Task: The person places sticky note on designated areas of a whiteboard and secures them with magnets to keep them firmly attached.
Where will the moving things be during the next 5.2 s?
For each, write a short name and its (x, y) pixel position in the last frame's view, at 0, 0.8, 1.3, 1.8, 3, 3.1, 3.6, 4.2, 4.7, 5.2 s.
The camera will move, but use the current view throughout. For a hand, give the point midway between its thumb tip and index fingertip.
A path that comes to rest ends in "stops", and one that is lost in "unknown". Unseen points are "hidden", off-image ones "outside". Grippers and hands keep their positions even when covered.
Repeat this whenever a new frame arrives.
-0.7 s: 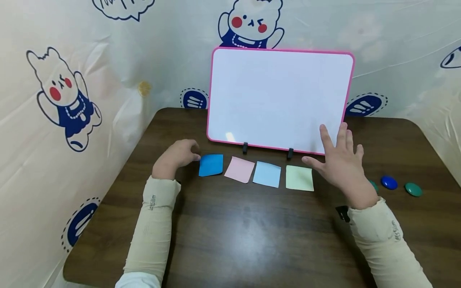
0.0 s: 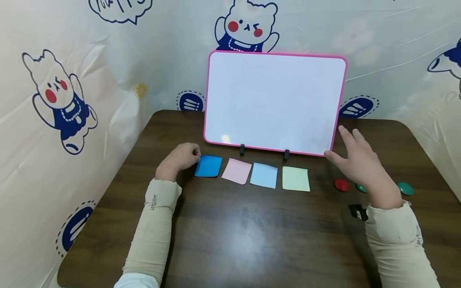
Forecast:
dark blue sticky note: (208, 166) (210, 158) (214, 154) (215, 150) (231, 122) (232, 119) (234, 108) (233, 95) stops
left hand: (192, 159) (193, 149) (194, 145) (197, 138) (204, 118) (205, 115) (211, 105) (211, 95) stops
right hand: (327, 139) (331, 181) (336, 187) (337, 182) stops

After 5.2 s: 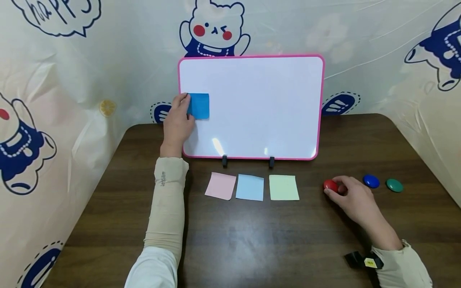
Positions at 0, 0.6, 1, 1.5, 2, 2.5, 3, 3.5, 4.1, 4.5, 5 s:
red round magnet: (331, 186) (331, 187) (330, 187) (326, 179) (302, 168) (280, 155) (255, 136) (229, 123) (215, 115) (206, 110) (201, 107)
left hand: (184, 102) (185, 103) (185, 104) (184, 105) (183, 105) (183, 105) (183, 107) (186, 115) stops
right hand: (323, 187) (324, 188) (323, 187) (318, 181) (295, 171) (272, 158) (247, 140) (221, 127) (206, 120) (197, 114) (192, 109)

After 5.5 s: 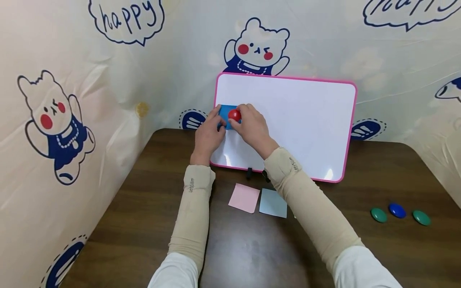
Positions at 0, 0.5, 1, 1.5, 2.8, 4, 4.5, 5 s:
pink sticky note: (244, 198) (244, 198) (244, 198) (244, 198) (244, 198) (244, 198) (245, 195) (248, 188)
left hand: (219, 126) (219, 126) (219, 126) (219, 126) (231, 144) (234, 187) (232, 183) (234, 176)
right hand: (226, 117) (228, 116) (224, 113) (224, 114) (305, 150) (385, 200) (376, 203) (371, 207)

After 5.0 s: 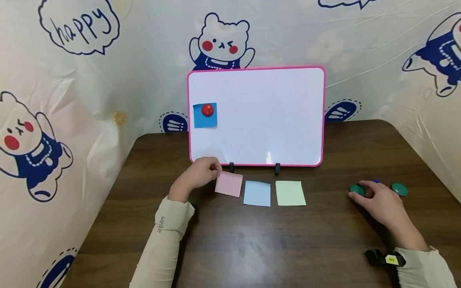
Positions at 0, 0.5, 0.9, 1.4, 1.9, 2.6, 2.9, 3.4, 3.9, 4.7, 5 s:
pink sticky note: (229, 184) (222, 178) (223, 168) (221, 163) (227, 156) (233, 138) (234, 127) (233, 117) stops
left hand: (212, 174) (212, 165) (207, 155) (209, 152) (213, 147) (219, 134) (220, 125) (219, 118) (222, 115) stops

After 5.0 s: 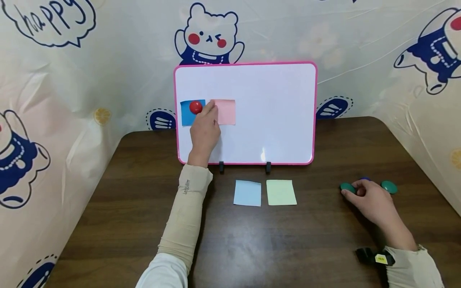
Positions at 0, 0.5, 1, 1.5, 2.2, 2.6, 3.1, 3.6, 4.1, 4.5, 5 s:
green round magnet: (348, 189) (348, 189) (344, 185) (320, 165) (274, 135) (246, 122) (230, 112) (228, 111) (224, 106) stops
left hand: (212, 112) (212, 113) (211, 114) (211, 113) (213, 120) stops
right hand: (342, 190) (342, 191) (338, 187) (313, 168) (267, 140) (239, 126) (221, 115) (219, 113) (215, 109) (214, 109) (230, 107)

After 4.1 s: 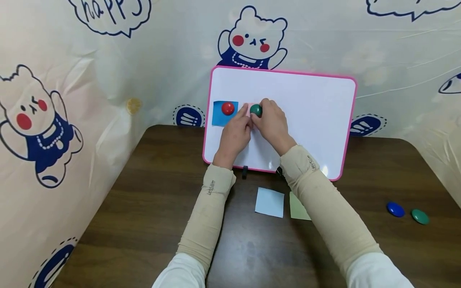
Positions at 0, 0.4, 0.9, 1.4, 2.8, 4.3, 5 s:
light blue sticky note: (270, 202) (270, 202) (270, 202) (270, 202) (270, 202) (272, 179) (269, 162)
left hand: (246, 124) (246, 123) (246, 124) (246, 127) (254, 187) (262, 164) (259, 146)
right hand: (248, 113) (248, 112) (266, 112) (326, 151) (396, 200) (395, 204) (396, 204)

